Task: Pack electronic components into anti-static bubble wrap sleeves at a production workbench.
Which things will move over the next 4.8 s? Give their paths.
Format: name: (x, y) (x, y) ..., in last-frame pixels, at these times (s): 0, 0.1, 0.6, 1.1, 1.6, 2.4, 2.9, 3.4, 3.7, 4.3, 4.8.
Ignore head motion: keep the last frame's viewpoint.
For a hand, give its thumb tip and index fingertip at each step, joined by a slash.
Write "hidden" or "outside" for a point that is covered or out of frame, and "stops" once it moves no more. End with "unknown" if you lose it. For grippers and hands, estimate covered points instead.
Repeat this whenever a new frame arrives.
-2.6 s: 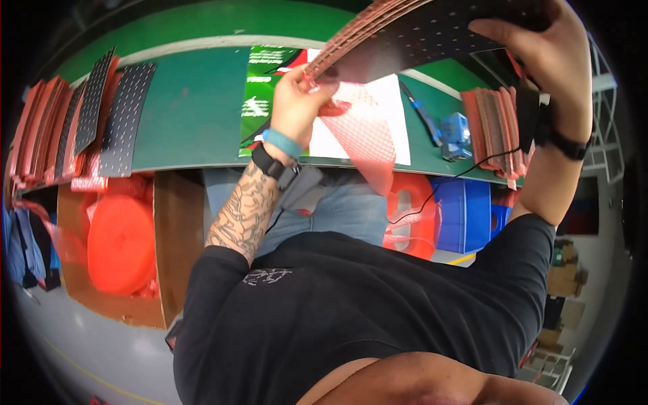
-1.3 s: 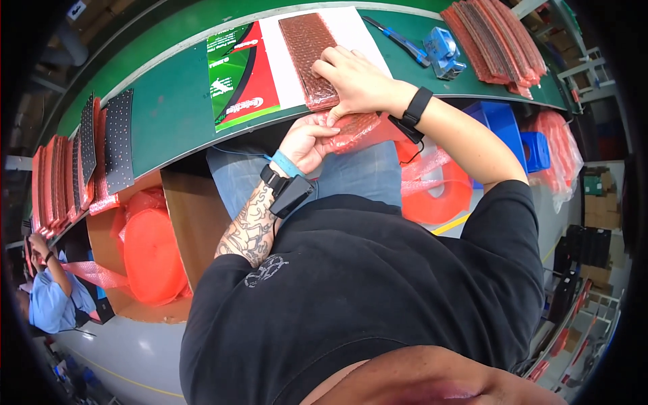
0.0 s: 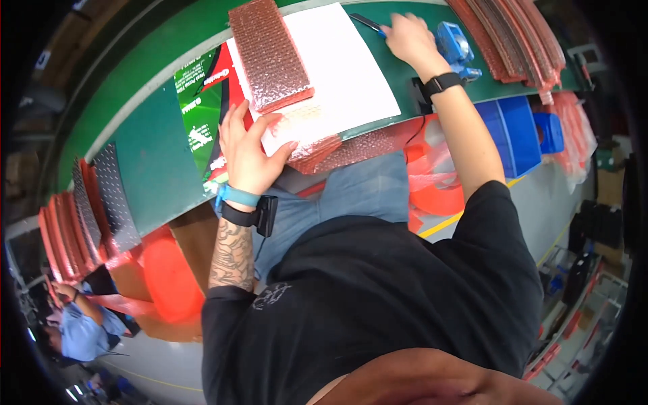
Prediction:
blue and black utility knife: (381, 29) (391, 32) (394, 52) (397, 81) (385, 51) stops
long pink bubble wrap strip: (329, 152) (329, 151) (320, 145) (320, 150) (377, 147) hidden hidden hidden hidden hidden hidden
left hand: (289, 138)/(276, 118) (291, 135)/(277, 112) (294, 141)/(278, 113) (287, 151)/(272, 112) (288, 179)/(269, 130) (461, 88)/(483, 57) (465, 84)/(484, 50) (463, 84)/(481, 50) (465, 84)/(481, 50) (329, 136)/(323, 113) (307, 154)/(297, 124)
right hand: (387, 29)/(395, 25) (401, 36)/(411, 32) (344, 105)/(314, 106) (415, 83)/(387, 77) (426, 54)/(426, 54) (471, 62)/(469, 66) (480, 74)/(483, 85) (474, 70)/(477, 82) (475, 78)/(473, 86) (447, 108)/(444, 108) (326, 99)/(326, 95)

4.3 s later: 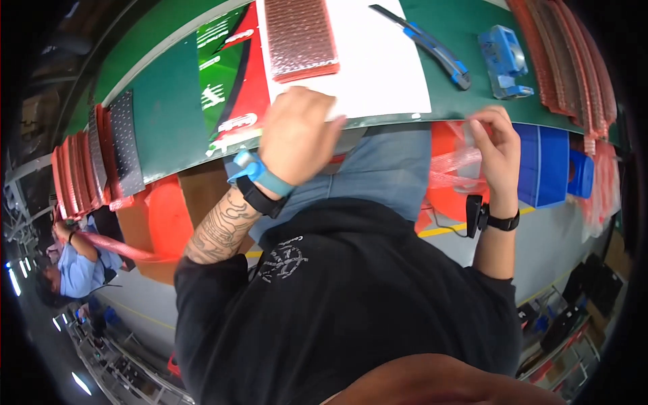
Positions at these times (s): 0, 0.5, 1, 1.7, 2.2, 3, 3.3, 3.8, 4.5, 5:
bundle of boards in pink bubble wrap: (301, 32) (301, 32) (302, 30) (296, 62) (298, 60) (286, 49) (285, 43) (292, 56) (297, 72) (292, 64)
left hand: (339, 121)/(336, 95) (315, 134)/(308, 101) (315, 115)/(306, 97) (305, 146)/(307, 135) (297, 128)/(297, 129) (296, 114)/(288, 114) (296, 115)/(290, 115) (309, 123)/(289, 126) (295, 149)/(296, 143) (296, 130)/(291, 130)
right hand: (478, 116)/(475, 115) (341, 80)/(343, 76) (295, 29)/(306, 1) (295, 71)/(307, 35) (330, 34)/(334, 19) (309, 124)/(311, 116) (313, 117)/(316, 103) (313, 94)/(316, 68) (350, 147)/(344, 133) (325, 135)/(317, 128)

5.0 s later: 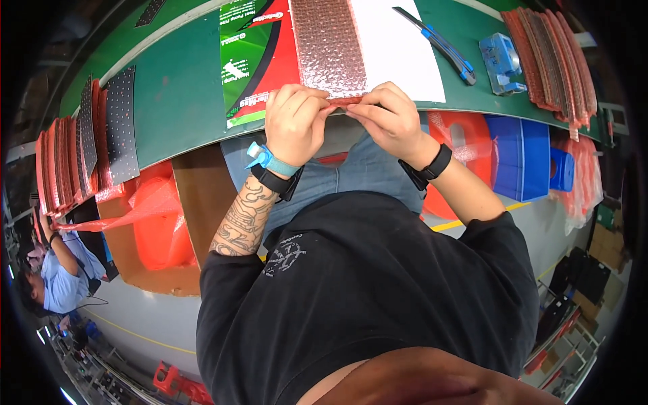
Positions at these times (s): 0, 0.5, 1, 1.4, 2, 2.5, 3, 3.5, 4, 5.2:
bundle of boards in pink bubble wrap: (328, 46) (323, 39) (324, 35) (325, 33) (325, 36) (358, 11) hidden (578, 58) (590, 79) (594, 82)
left hand: (327, 108)/(325, 106) (328, 101)/(323, 103) (330, 98)/(321, 100) (343, 89)/(319, 89) (303, 49)/(287, 63) (355, 13)/(362, 12) (554, 81)/(551, 69) (432, 59)/(427, 55) (555, 117)/(559, 113) (577, 118)/(578, 113)
right hand: (355, 115)/(353, 105) (349, 90)/(347, 84) (341, 81)/(356, 69) (342, 75)/(359, 65) (352, 40)/(356, 54) (416, 40)/(388, 30) (611, 130)/(609, 122) (592, 89)/(589, 84) (600, 111)/(591, 111) (571, 132)/(572, 127)

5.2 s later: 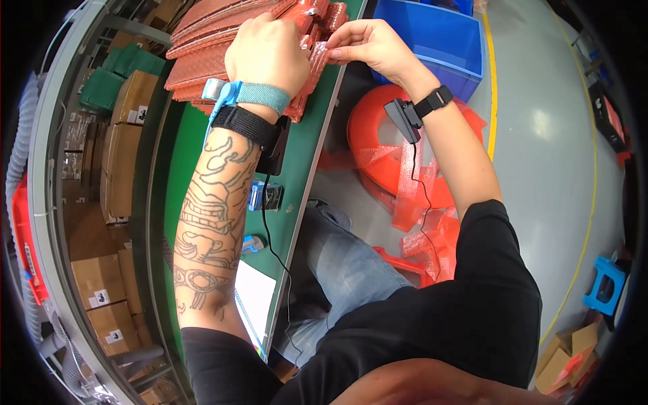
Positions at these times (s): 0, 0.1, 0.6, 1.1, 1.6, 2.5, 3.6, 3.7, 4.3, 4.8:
left hand: (297, 48)/(289, 43) (302, 46)/(293, 43) (289, 42)/(280, 43) (291, 36)/(283, 42) (304, 56)/(301, 55) (266, 35)/(262, 20) (280, 23)/(261, 18) (279, 22)/(260, 19) (266, 22)/(258, 29) (265, 23)/(258, 28)
right hand: (332, 50)/(326, 44) (331, 51)/(328, 47) (303, 44)/(304, 41) (296, 40)/(297, 34) (305, 39)/(309, 40) (313, 2)/(320, 6) outside outside (275, 12)/(266, 11) outside

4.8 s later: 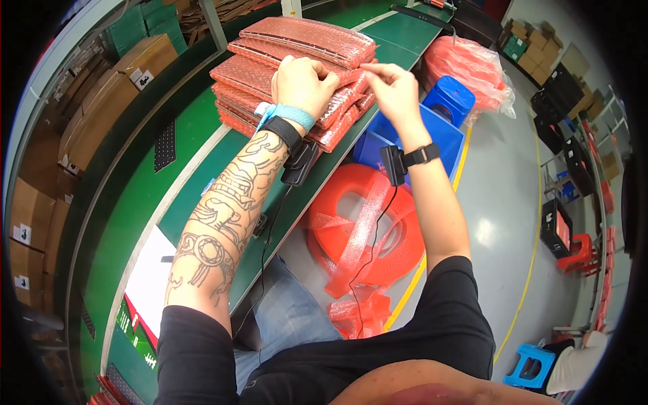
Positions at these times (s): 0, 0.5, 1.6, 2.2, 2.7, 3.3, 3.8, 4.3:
black dotted circuit board: (165, 145) (165, 145) (165, 145) (189, 116) (147, 224) (146, 398) hidden hidden
left hand: (332, 78)/(322, 77) (336, 80)/(324, 80) (91, 382)/(99, 375) (132, 395)/(134, 392) (138, 404)/(138, 398) outside/(154, 403) (143, 396)/(150, 397) outside
right hand: (368, 72)/(362, 59) (356, 91)/(338, 72) (147, 204)/(152, 204) (199, 116)/(217, 101) (149, 83)/(147, 86) (205, 404)/(198, 394) (343, 250)/(342, 246) (332, 232)/(334, 232)

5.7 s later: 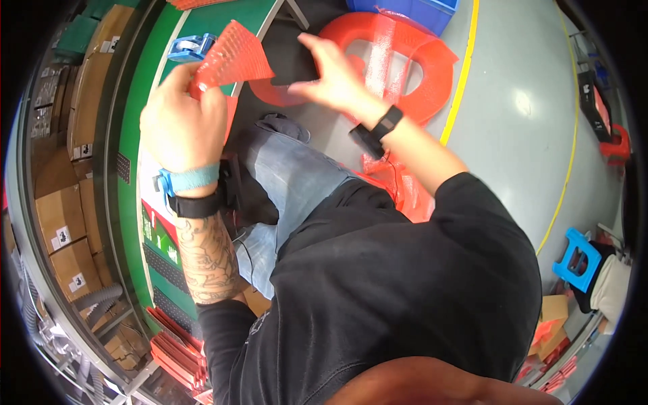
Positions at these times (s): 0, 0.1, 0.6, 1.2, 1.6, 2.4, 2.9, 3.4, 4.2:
long pink bubble wrap strip: (233, 61) (236, 68) (181, 100) (84, 224) (163, 174) (183, 214) (178, 215) (172, 224) (215, 242)
black dotted circuit board: (124, 167) (124, 167) (124, 167) (124, 167) (124, 167) (124, 167) (142, 93) (152, 192) (191, 214)
left hand: (200, 87)/(198, 69) (199, 99)/(198, 79) (120, 215)/(114, 195) (96, 296)/(87, 282) (110, 298)/(93, 289) (179, 219)/(165, 215) (184, 221)/(176, 219) (195, 229)/(185, 231) (207, 245)/(208, 242)
right hand: (292, 78)/(300, 40) (262, 87)/(268, 50) outside unknown

